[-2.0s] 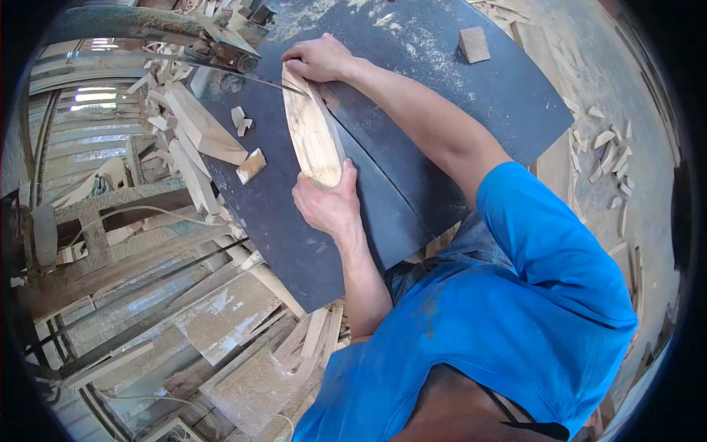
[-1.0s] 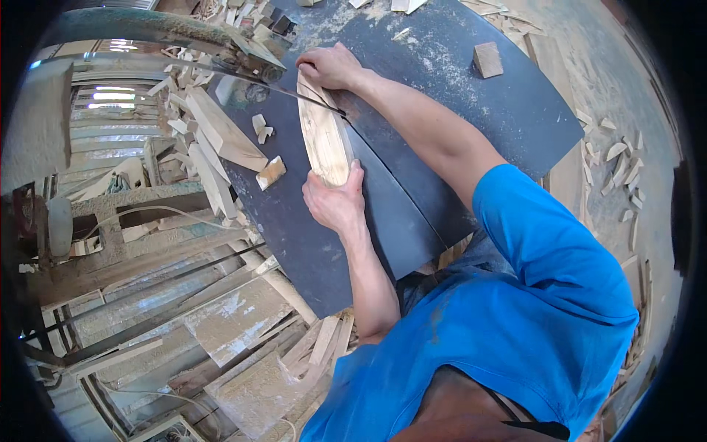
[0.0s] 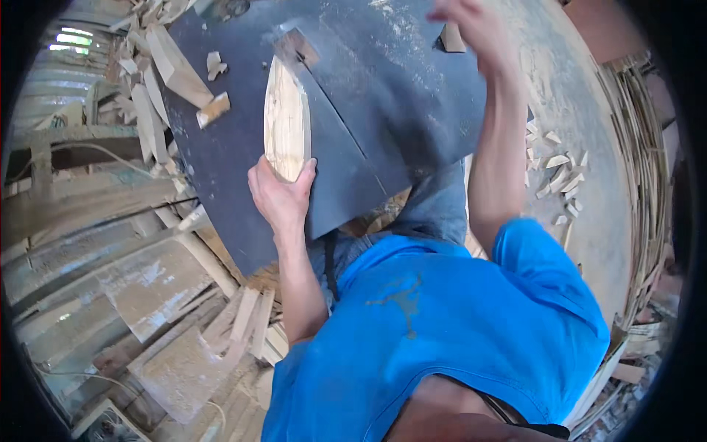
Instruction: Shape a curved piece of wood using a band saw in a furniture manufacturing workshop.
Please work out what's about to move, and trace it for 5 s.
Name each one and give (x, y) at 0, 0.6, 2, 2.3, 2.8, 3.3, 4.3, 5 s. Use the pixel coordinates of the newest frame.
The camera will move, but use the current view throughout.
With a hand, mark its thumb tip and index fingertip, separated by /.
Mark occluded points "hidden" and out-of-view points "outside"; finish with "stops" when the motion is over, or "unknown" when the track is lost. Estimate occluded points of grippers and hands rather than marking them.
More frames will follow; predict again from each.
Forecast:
curved pointed wooden workpiece: (287, 122) (326, 144) (292, 92) (290, 90) (284, 83) stops
left hand: (309, 163)/(266, 157) (360, 194)/(322, 174) (264, 35)/(252, 34) (264, 31)/(253, 32) (261, 28)/(248, 30) (261, 29)/(249, 31) (266, 28)/(239, 32) (264, 29)/(238, 32)
right hand: (435, 5)/(432, 4) (359, 191)/(362, 157) (311, 153)/(324, 125) (301, 148)/(317, 119) (295, 140)/(310, 113) (299, 138)/(311, 121) (297, 129)/(307, 118) (301, 131)/(311, 122)

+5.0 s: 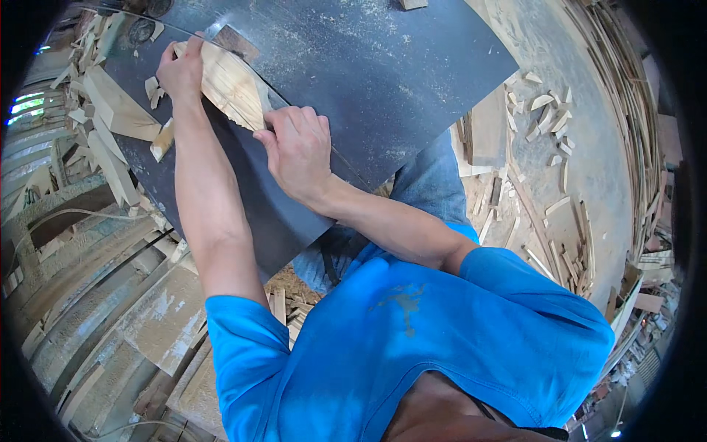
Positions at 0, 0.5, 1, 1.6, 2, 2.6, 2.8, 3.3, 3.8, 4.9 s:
right hand: (259, 136)/(267, 124) (252, 130)/(260, 117) (247, 124)/(255, 112) (262, 136)/(266, 126) (256, 129)/(259, 121) (324, 124)/(327, 113) (373, 105)/(379, 95) (377, 108)/(381, 106) (376, 108)/(379, 108) (376, 109)/(380, 112)

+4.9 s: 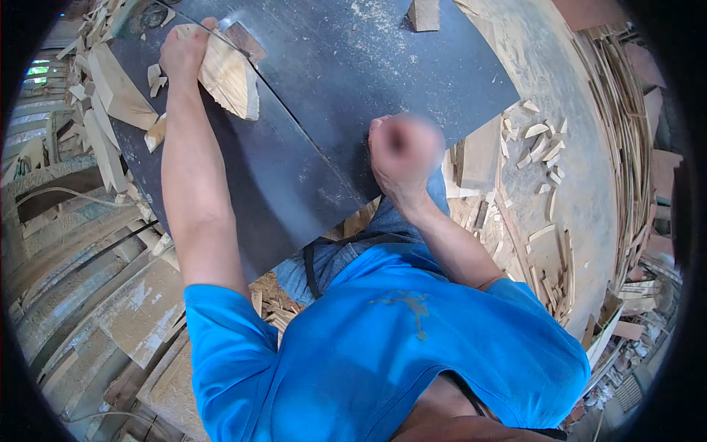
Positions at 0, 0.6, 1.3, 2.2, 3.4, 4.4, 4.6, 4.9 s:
curved pointed wooden workpiece: (225, 74) (223, 70) (224, 74) (219, 66) (215, 57) (284, 180) (301, 164) (302, 158)
left hand: (213, 20)/(183, 32) (211, 20)/(180, 30) (213, 25)/(184, 32) (206, 18)/(172, 28) (206, 13)/(181, 21) (290, 230)/(249, 221) (316, 216)/(290, 204) (284, 176)/(263, 155)
right hand: (374, 125)/(378, 130) (373, 126)/(377, 131) (372, 126)/(376, 131) (372, 127)/(376, 133) (372, 124)/(376, 131) (317, 165)/(322, 131) (327, 218)/(336, 163) (327, 226)/(335, 160)

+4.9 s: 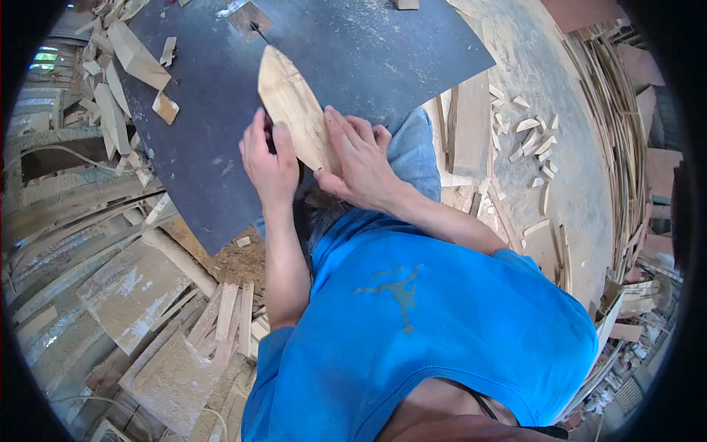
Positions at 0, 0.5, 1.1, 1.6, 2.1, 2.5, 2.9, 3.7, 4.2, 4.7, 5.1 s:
curved pointed wooden workpiece: (298, 110) (288, 97) (281, 81) (277, 77) (278, 77) (276, 75) (274, 75) (272, 73) stops
left hand: (281, 126)/(263, 111) (269, 100)/(245, 84) (264, 86)/(244, 73) stops
right hand: (319, 178)/(328, 112) (312, 160)/(322, 106) (304, 143)/(315, 89) (301, 138)/(312, 84) (302, 138)/(311, 84) (299, 137)/(310, 83) (297, 135)/(309, 82) (296, 132)/(306, 79) (290, 124)/(302, 72) (296, 131)/(309, 77) (290, 123)/(303, 72)

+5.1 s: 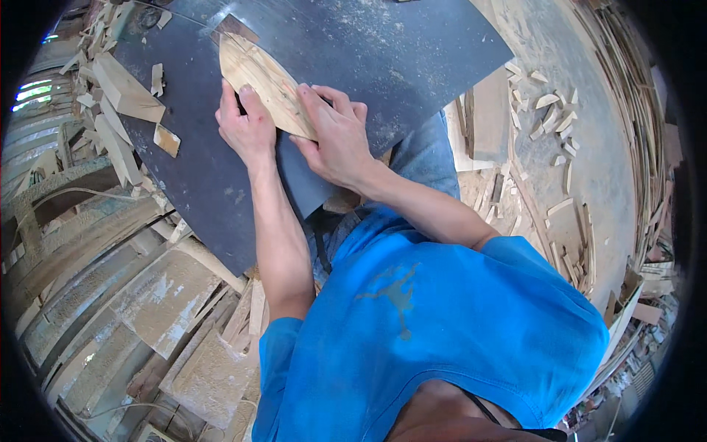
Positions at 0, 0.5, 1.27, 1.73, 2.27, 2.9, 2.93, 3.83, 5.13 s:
curved pointed wooden workpiece: (265, 86) (266, 87) (261, 81) (259, 79) (255, 75) (254, 73) (256, 75) (252, 70) (244, 63)
left hand: (249, 89)/(230, 80) (248, 91)/(229, 81) (243, 86)/(226, 77) (241, 82)/(225, 75) (235, 77)/(222, 69) (236, 76)/(223, 65) (239, 79)/(225, 68) (233, 74)/(222, 65) (222, 66)/(218, 56)
right hand: (296, 142)/(301, 87) (299, 145)/(302, 89) (294, 139)/(296, 82) (291, 136)/(292, 79) (286, 129)/(287, 73) (284, 124)/(287, 70) (287, 128)/(291, 74) (281, 122)/(283, 69) (270, 114)/(274, 61)

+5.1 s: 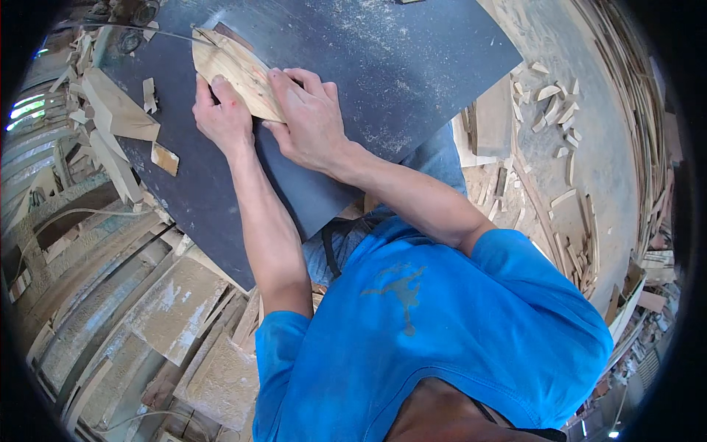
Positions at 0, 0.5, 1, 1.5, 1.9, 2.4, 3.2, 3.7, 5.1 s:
left hand: (216, 79)/(211, 67) (212, 75)/(207, 67) (211, 78)/(204, 69) (206, 72)/(198, 64) (204, 68)/(196, 62) (277, 102)/(209, 86) (296, 108)/(214, 81) (183, 48)/(174, 44) (202, 19)/(188, 25)
right hand: (270, 128)/(271, 73) (265, 123)/(265, 69) (265, 124)/(264, 72) (258, 118)/(259, 65) (254, 113)/(255, 61) (245, 30)/(243, 16) (188, 25)/(189, 21) (192, 19)/(195, 13) (202, 30)/(197, 19)

